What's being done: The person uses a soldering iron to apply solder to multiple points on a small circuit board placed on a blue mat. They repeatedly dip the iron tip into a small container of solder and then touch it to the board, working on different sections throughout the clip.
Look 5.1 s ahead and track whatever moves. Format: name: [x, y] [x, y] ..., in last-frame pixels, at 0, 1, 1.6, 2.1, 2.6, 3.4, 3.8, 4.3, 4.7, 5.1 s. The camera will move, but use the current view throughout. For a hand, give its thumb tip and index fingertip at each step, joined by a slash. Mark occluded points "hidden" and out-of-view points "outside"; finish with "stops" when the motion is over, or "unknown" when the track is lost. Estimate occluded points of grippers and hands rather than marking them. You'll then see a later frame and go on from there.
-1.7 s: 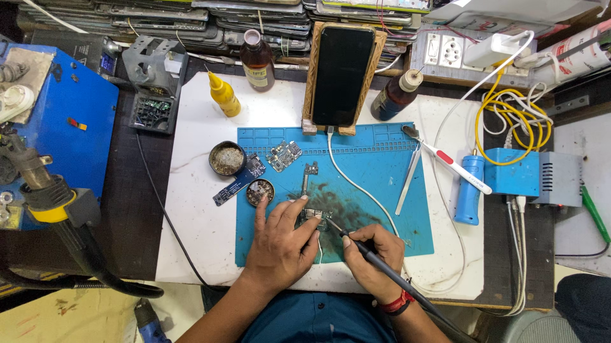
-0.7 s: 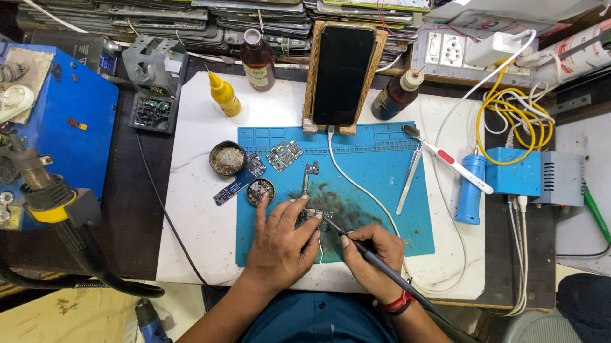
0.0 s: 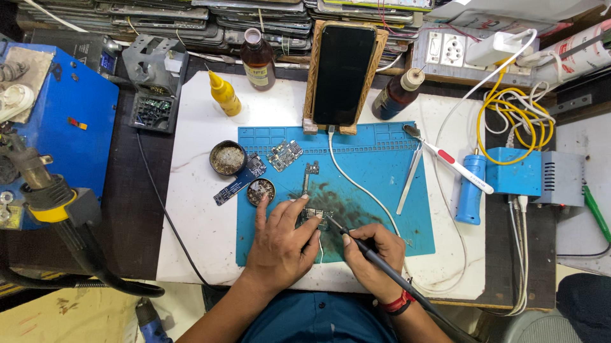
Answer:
black soldering iron: [373, 258] [379, 259] [415, 241] [371, 250] [367, 252] stops
left hand: [318, 236]/[316, 217] [314, 230]/[307, 207] [313, 228]/[304, 206] [311, 226]/[306, 205] [311, 228]/[306, 217] stops
right hand: [347, 236]/[353, 235] [365, 249]/[358, 235] [388, 222]/[390, 232] [342, 234]/[348, 229] [337, 234]/[345, 233] stops

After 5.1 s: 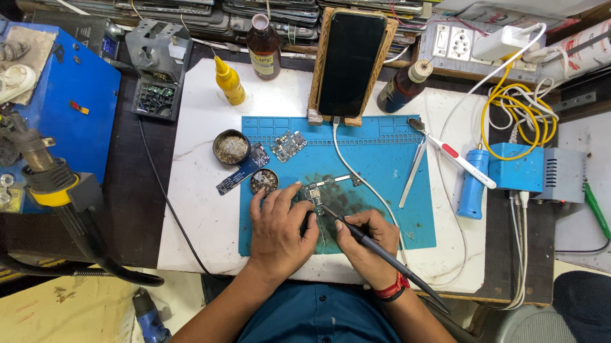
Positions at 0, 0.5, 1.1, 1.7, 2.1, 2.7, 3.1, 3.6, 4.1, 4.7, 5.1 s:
black soldering iron: [369, 243] [369, 243] [370, 241] [369, 240] [367, 240] [367, 240] [366, 240] [366, 240] [366, 241] [384, 237] [407, 235]
L-shaped phone circuit board: [317, 192] [317, 192] [317, 192] [317, 191] [318, 192] [318, 191] [318, 192] [317, 192] [316, 193] [321, 198] [332, 225]
left hand: [314, 219]/[309, 208] [313, 219]/[309, 208] [313, 219]/[308, 208] [309, 215]/[312, 201] [310, 216]/[313, 203] [310, 217]/[313, 203] [309, 218]/[312, 203] [309, 218]/[312, 203] [309, 218]/[312, 204] [313, 222]/[308, 186] [331, 256]/[323, 225]
right hand: [339, 223]/[347, 221] [341, 222]/[348, 219] [341, 221]/[347, 218] [340, 220]/[347, 218] [340, 222]/[346, 218] [339, 221]/[346, 218] [338, 221]/[344, 218] [339, 220]/[344, 217] [336, 221]/[342, 217] [361, 211]/[368, 209] [390, 211]/[395, 204]

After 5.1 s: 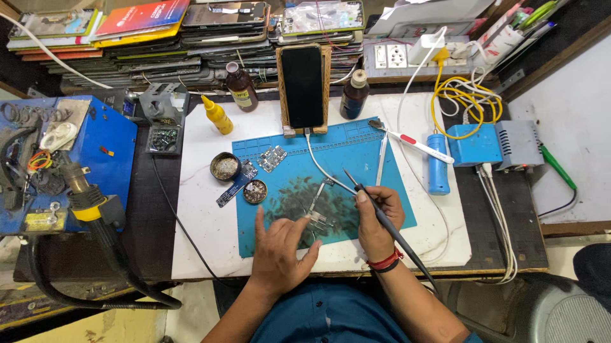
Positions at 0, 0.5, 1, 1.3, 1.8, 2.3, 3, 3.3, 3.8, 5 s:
black soldering iron: [381, 215] [362, 233] [371, 216] [365, 219] [363, 213] [357, 221] stops
L-shaped phone circuit board: [314, 214] [317, 220] [309, 210] [309, 205] [312, 200] stops
left hand: [316, 242]/[306, 215] [318, 236]/[315, 207] [314, 225]/[308, 196] [314, 222]/[309, 194] [316, 215]/[307, 193] [313, 212]/[306, 200] stops
right hand: [362, 196]/[367, 190] [339, 210]/[346, 195] [354, 194]/[362, 181] [346, 202]/[347, 191] [339, 201]/[340, 196] [332, 209]/[337, 208] stops

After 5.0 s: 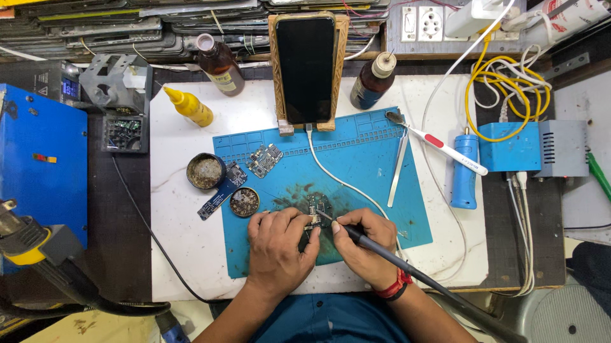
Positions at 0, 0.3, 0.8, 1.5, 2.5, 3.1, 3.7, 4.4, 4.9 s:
black soldering iron: [367, 242] [366, 242] [366, 242] [367, 241] [367, 243] [368, 241] [369, 241] [386, 234] [394, 236]
left hand: [318, 231]/[308, 217] [318, 231]/[308, 217] [318, 231]/[308, 217] [319, 232]/[308, 217] [319, 232]/[308, 217] [319, 232]/[308, 216] [318, 231]/[307, 217] [313, 238]/[316, 195] [303, 232]/[305, 196]
right hand: [336, 225]/[342, 222] [336, 225]/[342, 222] [336, 225]/[342, 222] [337, 224]/[346, 223] [337, 225]/[345, 223] [338, 225]/[345, 224] [338, 225]/[347, 225] [356, 216]/[361, 215] [365, 212]/[370, 207]

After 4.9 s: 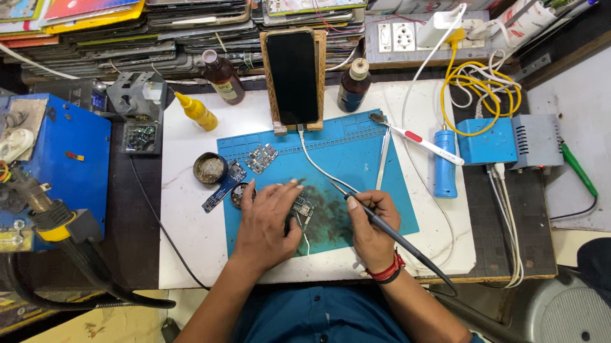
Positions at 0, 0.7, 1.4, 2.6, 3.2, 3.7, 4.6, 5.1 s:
black soldering iron: [379, 222] [348, 237] [334, 246] [357, 230] [353, 231] stops
left hand: [295, 220]/[297, 185] [292, 222]/[289, 208] [292, 224]/[292, 208] [291, 226]/[296, 204] stops
right hand: [352, 201]/[357, 197] [318, 220]/[326, 218] [309, 227]/[315, 223] [329, 214]/[335, 212] [325, 214]/[331, 213] stops

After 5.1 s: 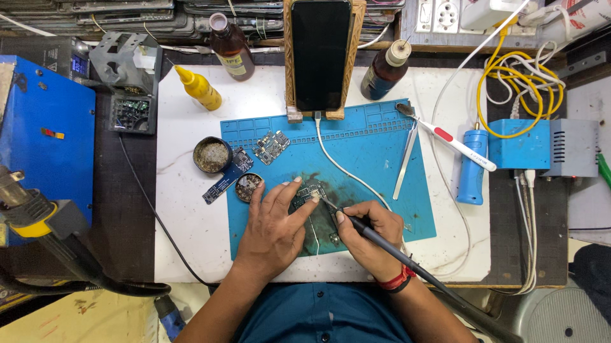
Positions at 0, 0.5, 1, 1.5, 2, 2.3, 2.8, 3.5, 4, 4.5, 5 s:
black soldering iron: [371, 234] [371, 235] [372, 236] [372, 235] [385, 236] [403, 231] [403, 232] [386, 241] [379, 238] stops
L-shaped phone circuit board: [313, 194] [313, 195] [313, 195] [313, 196] [318, 197] [321, 215] [330, 214] [321, 196] stops
left hand: [302, 226]/[314, 199] [302, 227]/[314, 199] [302, 226]/[313, 200] [302, 226]/[313, 200] [302, 216]/[303, 189] [299, 214]/[325, 193] [330, 229]/[328, 199] [316, 225]/[318, 206] stops
right hand: [341, 214]/[347, 213] [341, 213]/[348, 212] [341, 214]/[347, 212] [341, 215]/[348, 213] [355, 211]/[362, 211] [373, 205]/[379, 202] [375, 202]/[382, 200] [352, 220]/[358, 217] stops

